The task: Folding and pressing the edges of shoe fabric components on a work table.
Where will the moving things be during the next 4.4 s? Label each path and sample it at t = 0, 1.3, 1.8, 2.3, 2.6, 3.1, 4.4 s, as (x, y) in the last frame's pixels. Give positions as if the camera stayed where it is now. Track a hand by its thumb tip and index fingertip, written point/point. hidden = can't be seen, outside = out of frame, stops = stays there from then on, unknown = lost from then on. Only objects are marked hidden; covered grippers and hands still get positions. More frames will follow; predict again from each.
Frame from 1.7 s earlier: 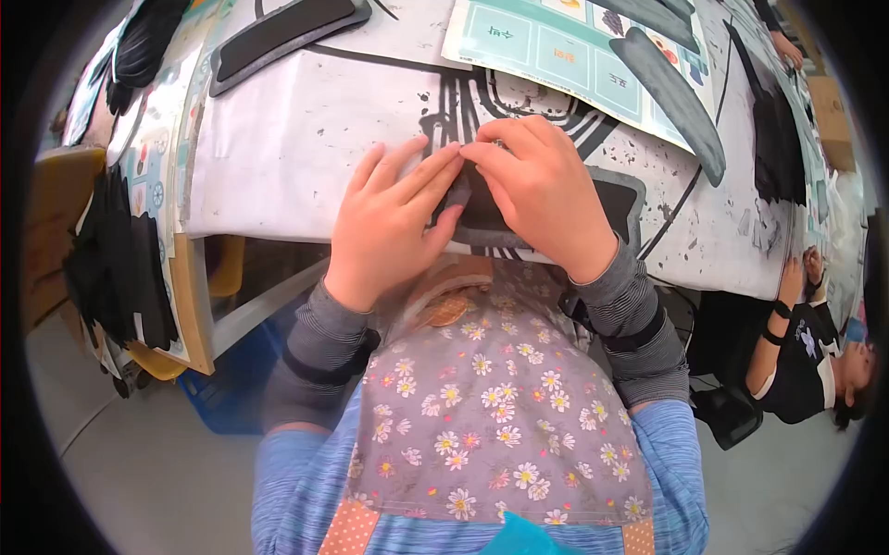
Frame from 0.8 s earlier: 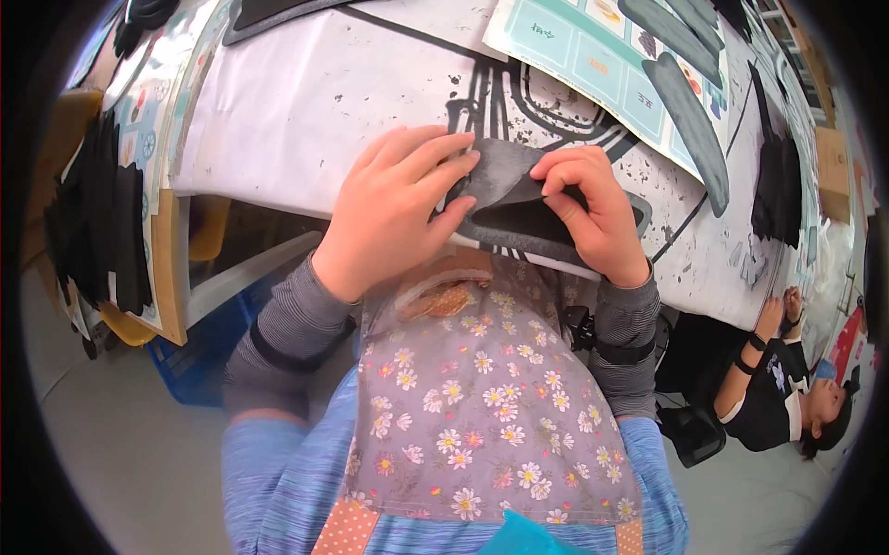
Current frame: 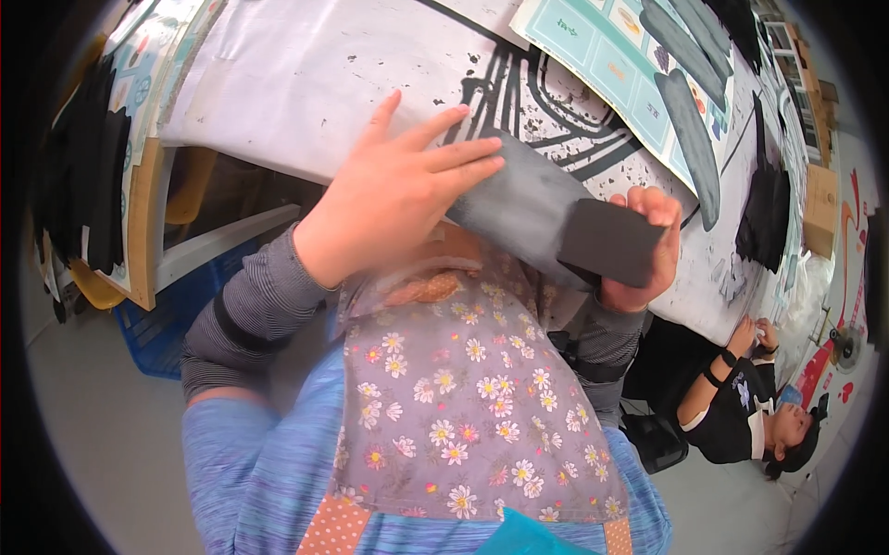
black fabric strip: (608, 241) (533, 225) (517, 204) (519, 206) (518, 207) (507, 204) (524, 200)
gray glued fabric piece: (528, 205) (511, 193) (521, 207) (522, 208) (521, 209) (514, 207) (521, 202)
left hand: (444, 183)/(493, 160) (430, 180)/(472, 126) (427, 180)/(470, 128) (428, 182)/(464, 122) (429, 180)/(464, 121) (427, 172)/(467, 125) (477, 252)/(497, 158)
right hand: (658, 229)/(660, 224) (507, 239)/(534, 204) (507, 228)/(520, 181) (504, 225)/(515, 180) (504, 225)/(511, 180) (484, 264)/(504, 181) (507, 268)/(574, 196)

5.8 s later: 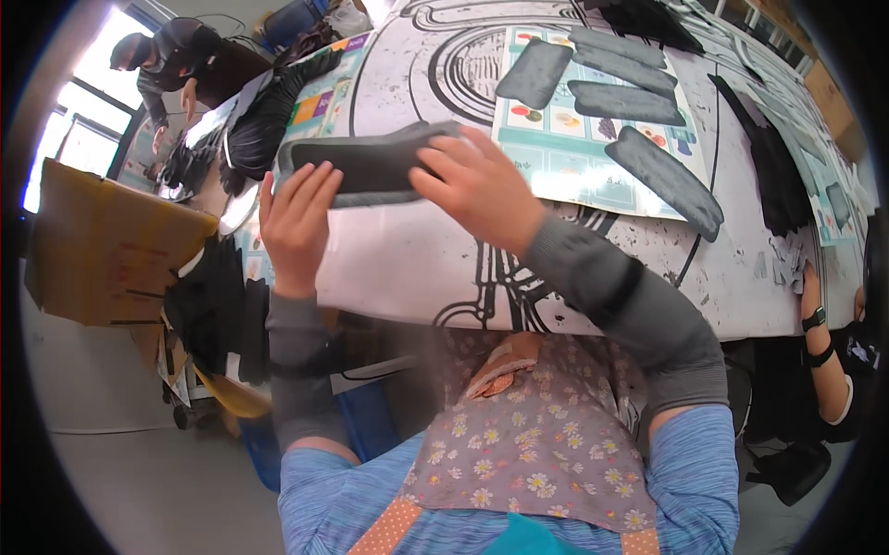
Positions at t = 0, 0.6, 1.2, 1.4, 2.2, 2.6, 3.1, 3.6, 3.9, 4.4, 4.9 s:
gray glued fabric piece: (665, 179) (665, 179) (666, 180) (668, 180) (574, 299) (573, 289) (561, 289) stops
black fabric strip: hidden hidden hidden hidden (253, 334) (253, 334) (253, 334) (254, 312) (245, 280) (552, 330) (602, 279)
left hand: (327, 196)/(342, 175) (354, 206)/(348, 173) (365, 274)/(369, 254) (396, 290)/(402, 273) (434, 313)/(442, 303) (494, 328)/(499, 318) (309, 307)/(280, 294) (263, 336)/(236, 326) (266, 319)/(225, 305) (556, 345)/(562, 337) (514, 292)/(499, 253)
right hand: (446, 191)/(429, 178) (563, 195)/(562, 172) (724, 202)/(720, 209) (721, 188)/(720, 194) (652, 254)/(648, 255) (663, 252)/(658, 247) (685, 259)/(682, 255) (679, 264)/(677, 258) (685, 272)/(688, 261) (583, 360)/(586, 335) (627, 323)/(634, 293)

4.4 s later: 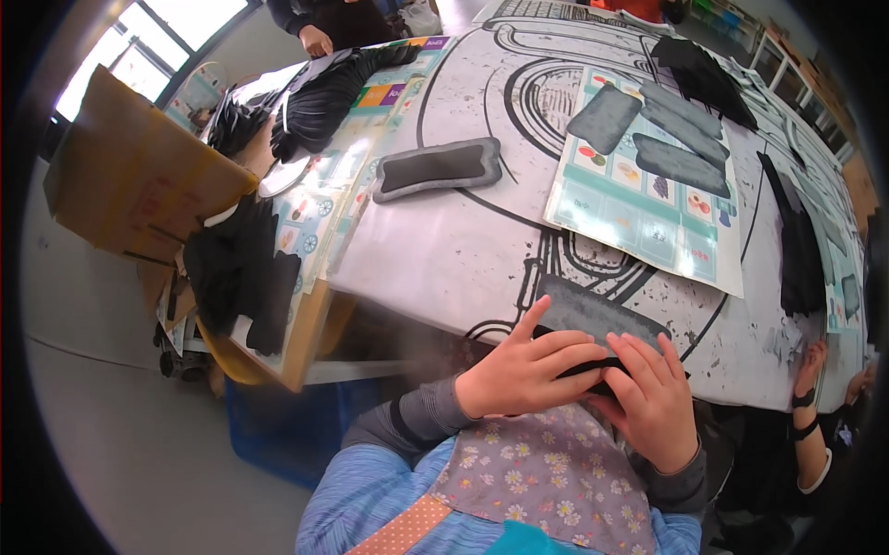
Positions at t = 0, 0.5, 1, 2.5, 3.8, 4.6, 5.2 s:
black fabric strip: (583, 364) (632, 326) (599, 329) (583, 325) (610, 332) (609, 333) (604, 336)
left hand: (580, 378)/(588, 372) (550, 322)/(547, 283) (507, 282)/(516, 255) (535, 299)/(553, 276) (533, 311)/(549, 288) (529, 311)/(548, 289) (531, 314)/(548, 297)
right hand: (601, 397)/(610, 374) (644, 371)/(657, 344) (620, 365)/(625, 341) (605, 360)/(609, 338) (627, 374)/(650, 323) (626, 378)/(651, 324) (631, 384)/(646, 345)

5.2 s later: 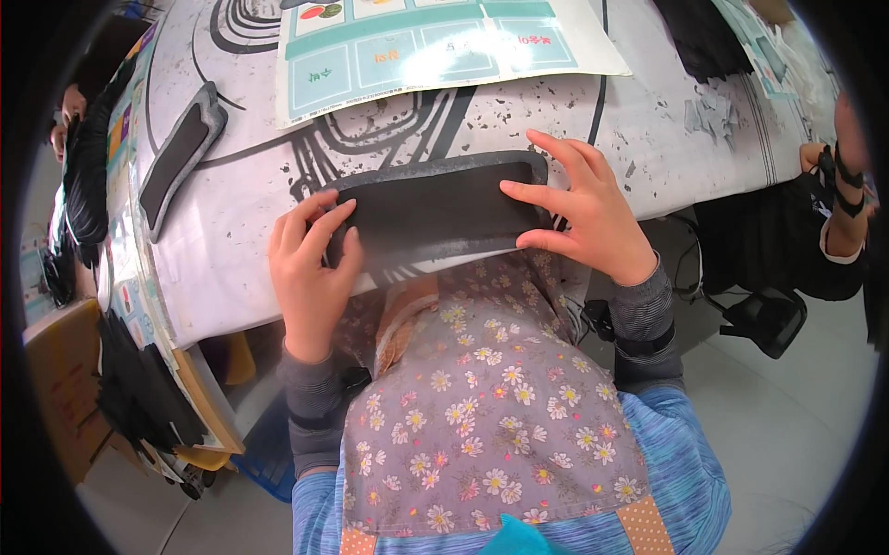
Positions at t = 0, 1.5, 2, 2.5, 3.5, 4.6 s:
gray glued fabric piece: (436, 210) (453, 193) (451, 186) (441, 203) (441, 199) (458, 217)
black fabric strip: (436, 214) (450, 201) (445, 191) (443, 208) (438, 203) (456, 221)
left hand: (342, 235)/(346, 205) (455, 256)/(417, 176) (429, 256)/(396, 180) (402, 257)/(375, 193) (438, 256)/(409, 177) (430, 277)/(421, 215)
right hand: (522, 242)/(513, 186) (452, 266)/(481, 171) (464, 256)/(482, 164) (388, 282)/(381, 191) (432, 275)/(433, 186) (534, 254)/(519, 199)

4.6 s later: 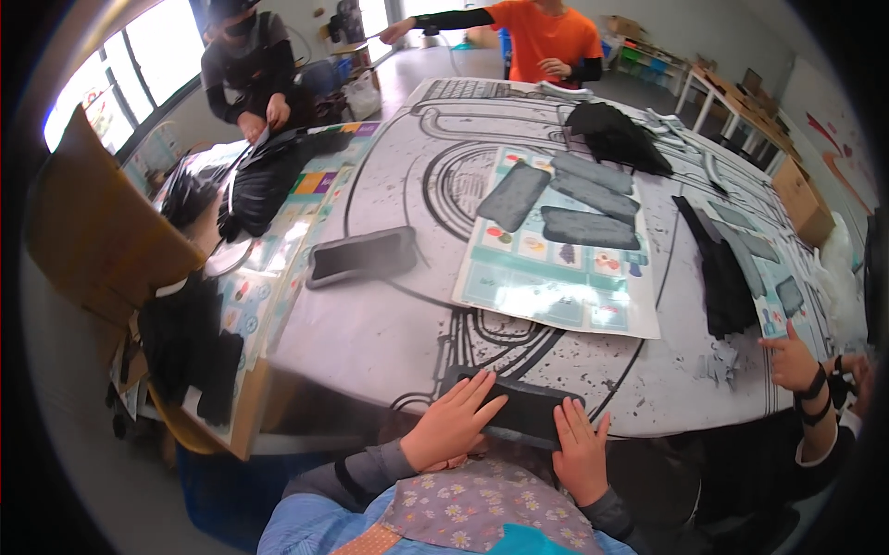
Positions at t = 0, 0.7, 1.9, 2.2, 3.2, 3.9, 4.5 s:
gray glued fabric piece: (517, 409) (504, 409) (360, 247) stops
black fabric strip: (517, 409) (504, 405) (360, 244) (359, 249) stops
black fabric strip: hidden hidden hidden hidden (145, 337) (154, 330) (153, 286)
left hand: (483, 437)/(501, 394) (443, 408)/(458, 397) (328, 268)/(335, 253) (325, 285)/(334, 265) (151, 346)/(139, 357) (145, 340)/(146, 339) (143, 369)/(140, 357)
right hand: (558, 450)/(563, 408) (558, 425)/(546, 412) (557, 406)/(553, 394) (557, 407)/(554, 394) (566, 399)/(561, 390) (554, 397)/(552, 389) (631, 259)/(635, 249)

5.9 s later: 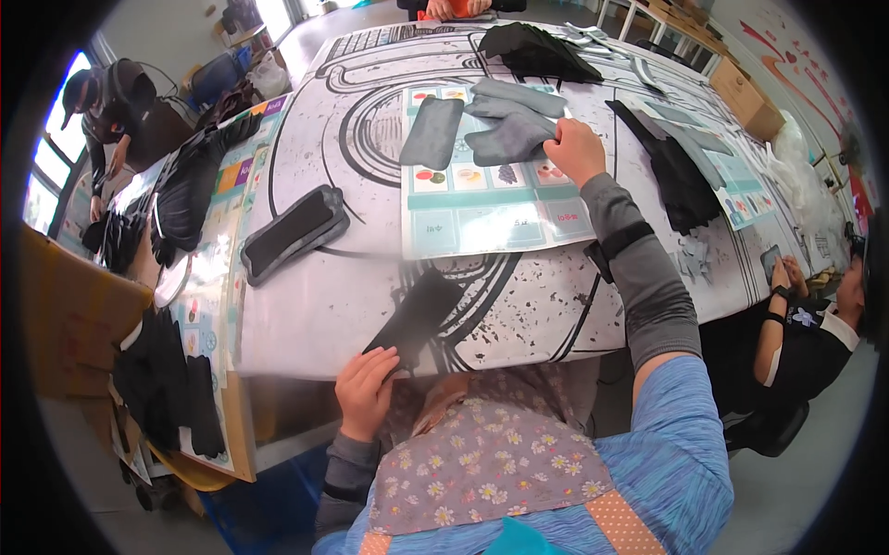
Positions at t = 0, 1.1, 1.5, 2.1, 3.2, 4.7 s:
black fabric strip: (414, 319) (525, 334) (525, 334) hidden (471, 331) (484, 315)
gray glued fabric piece: (507, 144) (501, 226) (502, 222) (479, 310) (506, 318) (506, 318)
gray glued fabric piece: (514, 117) (543, 195) stops
left hand: (391, 372)/(394, 360) (548, 247)/(545, 246) (522, 255)/(520, 259) (503, 358)/(494, 362) (430, 278)/(442, 290) (433, 317)/(439, 297)
right hand: (555, 144)/(562, 142) (583, 243)/(579, 230) (593, 241)/(576, 224) (537, 363)/(533, 350) (488, 373)/(480, 350) (507, 343)/(501, 321)

